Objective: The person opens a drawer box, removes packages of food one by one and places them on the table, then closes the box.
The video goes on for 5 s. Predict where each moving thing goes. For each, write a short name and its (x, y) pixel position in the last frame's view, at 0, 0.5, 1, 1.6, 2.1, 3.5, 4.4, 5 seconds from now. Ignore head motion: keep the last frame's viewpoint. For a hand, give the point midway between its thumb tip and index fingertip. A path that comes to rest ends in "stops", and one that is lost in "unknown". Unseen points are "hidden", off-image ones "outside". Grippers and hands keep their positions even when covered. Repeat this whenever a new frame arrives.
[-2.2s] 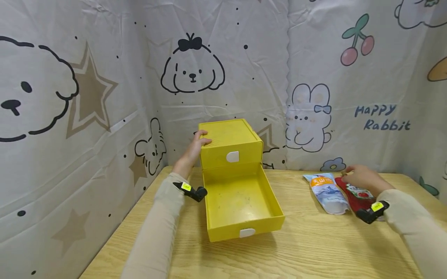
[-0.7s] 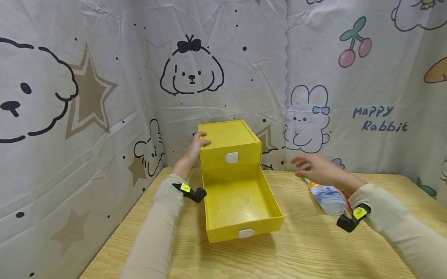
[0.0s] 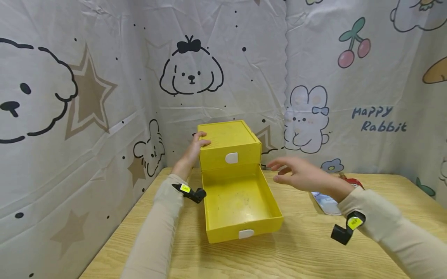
right hand: (268, 173) (256, 181) (249, 189) (239, 203) (234, 217) (236, 254) (241, 236) (241, 231)

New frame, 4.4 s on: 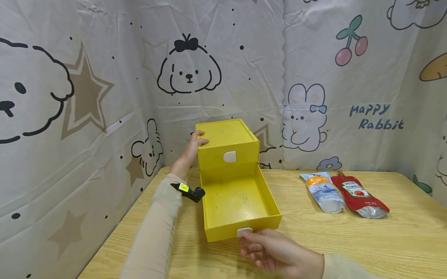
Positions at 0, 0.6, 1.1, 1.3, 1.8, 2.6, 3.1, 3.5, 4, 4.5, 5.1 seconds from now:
yellow drawer with white tab: (240, 205) (240, 204) (240, 203) (240, 203) (239, 200) (239, 198) (238, 196) (238, 195) stops
right hand: (240, 234) (240, 230) (240, 227) (240, 226) (240, 220) (240, 216) (239, 214) (238, 213) (237, 211) stops

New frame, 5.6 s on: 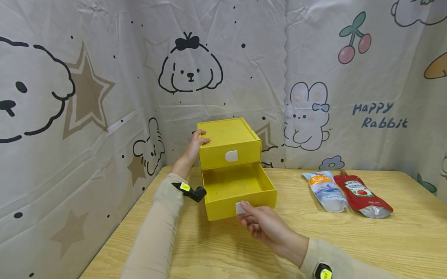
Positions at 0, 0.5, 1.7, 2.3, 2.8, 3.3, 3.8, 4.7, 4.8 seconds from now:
yellow drawer with white tab: (238, 191) (238, 191) (237, 189) (236, 187) (235, 185) (234, 183) (233, 182) stops
right hand: (238, 207) (238, 205) (236, 201) (235, 199) (234, 196) (234, 193) (233, 191) (231, 184) (231, 184)

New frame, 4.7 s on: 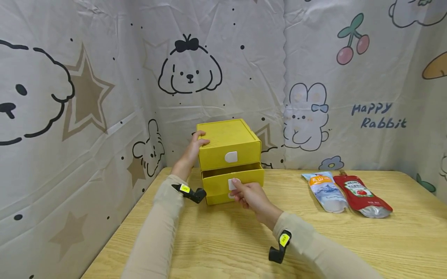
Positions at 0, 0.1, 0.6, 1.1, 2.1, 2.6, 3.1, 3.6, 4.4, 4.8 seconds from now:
right hand: (231, 185) (231, 185) (230, 182) (230, 179) (235, 193) (232, 192) (232, 193) (234, 195) (235, 198) (235, 198)

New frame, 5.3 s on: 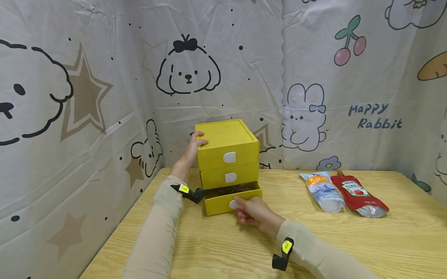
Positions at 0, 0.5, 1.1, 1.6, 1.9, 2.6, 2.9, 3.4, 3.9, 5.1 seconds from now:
yellow drawer with white tab: (233, 199) (233, 200) (234, 202) (234, 204) (235, 204) (236, 206) (236, 207) (237, 209) (238, 212) (240, 216)
right hand: (234, 201) (235, 203) (235, 207) (237, 211) (237, 212) (239, 217) (239, 218) (241, 222) (242, 227) (245, 237)

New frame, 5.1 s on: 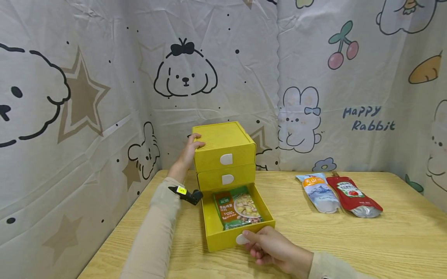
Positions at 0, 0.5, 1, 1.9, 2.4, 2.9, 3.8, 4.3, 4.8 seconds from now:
right hand: (242, 237) (242, 238) (242, 239) (248, 242) (249, 199) (239, 204) (234, 211) (234, 203) (236, 202)

